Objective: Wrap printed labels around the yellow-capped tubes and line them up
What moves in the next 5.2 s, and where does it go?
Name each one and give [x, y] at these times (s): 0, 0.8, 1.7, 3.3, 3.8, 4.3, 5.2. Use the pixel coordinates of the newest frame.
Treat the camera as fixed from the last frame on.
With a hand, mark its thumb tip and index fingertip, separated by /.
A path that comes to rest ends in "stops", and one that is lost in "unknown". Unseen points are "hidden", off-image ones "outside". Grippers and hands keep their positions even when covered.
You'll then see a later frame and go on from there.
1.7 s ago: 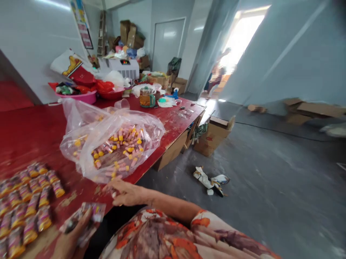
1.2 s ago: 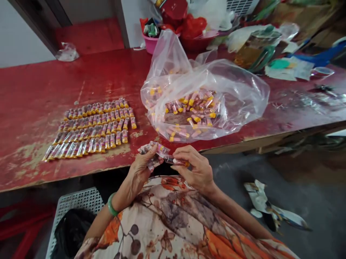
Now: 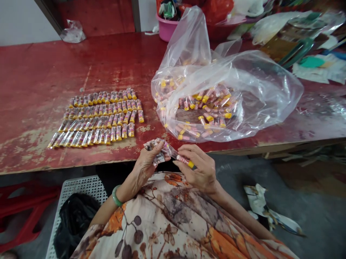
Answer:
stack of printed label sleeves: [155, 150] [151, 152] [151, 154] [121, 165] [125, 154] [129, 148] hidden
yellow-capped pink tube: [184, 160] [166, 152] [163, 149] hidden [131, 93] stops
yellow-capped pink tube: hidden hidden hidden hidden hidden [202, 103] [178, 123]
left hand: [165, 142]/[163, 145] [164, 150]/[162, 144] [167, 158]/[166, 153] [119, 155]/[127, 153] [127, 145]/[131, 146] [133, 143]/[132, 142] unknown
right hand: [179, 159]/[177, 156] [161, 165]/[165, 150] [173, 156]/[169, 160] unknown

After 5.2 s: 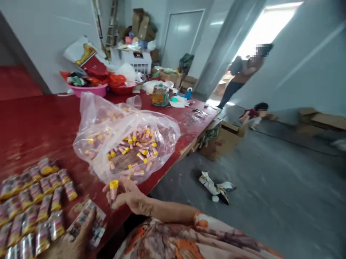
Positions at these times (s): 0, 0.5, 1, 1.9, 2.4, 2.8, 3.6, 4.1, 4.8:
stack of printed label sleeves: hidden hidden [85, 232] outside outside outside outside outside outside
yellow-capped pink tube: [114, 190] [115, 192] [115, 199] [108, 230] [89, 243] [87, 242] [87, 241] [80, 239] [36, 174]
right hand: [107, 206]/[111, 198] [104, 213]/[112, 199] [107, 219]/[111, 205] [97, 250]/[96, 238] outside/[81, 255] [95, 253]/[80, 258] [95, 252]/outside [76, 256]/[76, 240] [25, 181]/[32, 172]

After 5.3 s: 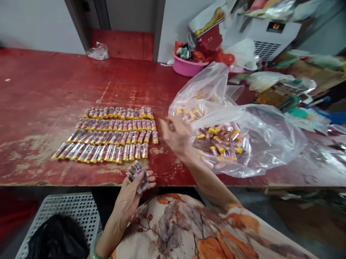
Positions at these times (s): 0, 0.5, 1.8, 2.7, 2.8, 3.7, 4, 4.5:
stack of printed label sleeves: [138, 176] [162, 169] [164, 171] [164, 168] [164, 168] [160, 173] [160, 172] [168, 181]
yellow-capped pink tube: hidden hidden [190, 192] [197, 184] [197, 185] [179, 177] [179, 176] [182, 176]
left hand: [146, 171]/[146, 169] [170, 169]/[166, 168] [177, 174]/[172, 170] [174, 166]/[167, 163] [174, 166]/[167, 164] [177, 175]/[172, 173] [174, 173]/[172, 170] [187, 184]/[183, 184]
right hand: [166, 118]/[166, 119] [211, 127]/[211, 128] [181, 182]/[181, 187] [190, 185]/[189, 179] [189, 186]/[189, 179] [178, 188]/[177, 174] [183, 188]/[183, 177] [184, 182]/[185, 179]

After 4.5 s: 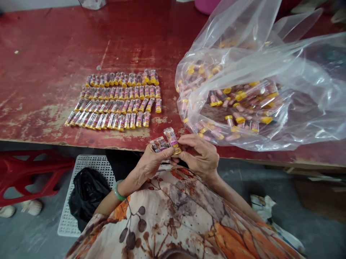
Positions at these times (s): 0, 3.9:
yellow-capped pink tube: [172, 141] [144, 70]
right hand: [177, 148]/[178, 145] [185, 134]/[189, 126]

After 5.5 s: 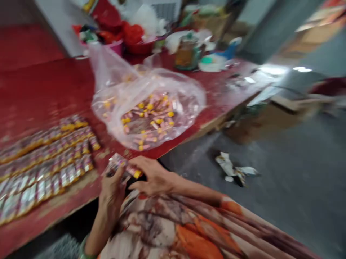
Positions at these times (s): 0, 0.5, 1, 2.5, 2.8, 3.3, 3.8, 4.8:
stack of printed label sleeves: [115, 166] [111, 179] [111, 180] [81, 212] [73, 200] [84, 187] [84, 186] [91, 183]
yellow-capped pink tube: [132, 171] [129, 172] [129, 170] [59, 133] [63, 133] stops
yellow-capped pink tube: hidden hidden hidden hidden hidden hidden [140, 118] [116, 175]
left hand: [128, 164]/[124, 163] [125, 183]/[127, 171] [124, 182]/[127, 171] [75, 200]/[84, 194] [76, 192]/[81, 187] [89, 181]/[90, 178] [89, 180]/[90, 178] [93, 174]/[95, 172]
right hand: [131, 186]/[128, 169] [136, 178]/[128, 178] [135, 176]/[128, 180] [45, 137]/[50, 132] [63, 137]/[72, 136] [136, 122]/[140, 121] [138, 121]/[140, 119] [115, 173]/[114, 172]

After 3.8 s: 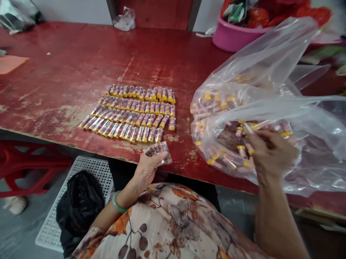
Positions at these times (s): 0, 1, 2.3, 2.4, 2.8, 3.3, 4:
stack of printed label sleeves: [159, 153] [166, 155] [161, 158] [165, 161] [169, 163] [168, 164] [153, 152]
yellow-capped pink tube: [248, 130] [197, 171] [181, 167] [181, 164] [181, 162] [181, 161] [165, 152]
left hand: [169, 153]/[164, 148] [175, 151]/[170, 148] [173, 154]/[170, 155] [175, 156]/[173, 156] [184, 167]/[182, 162] [183, 166]/[182, 163] [166, 156]/[166, 154]
right hand: [243, 133]/[244, 131] [199, 170]/[195, 166] [187, 179]/[185, 167] [185, 176]/[187, 166] [177, 174]/[187, 160] [189, 174]/[186, 170] [165, 156]/[166, 147]

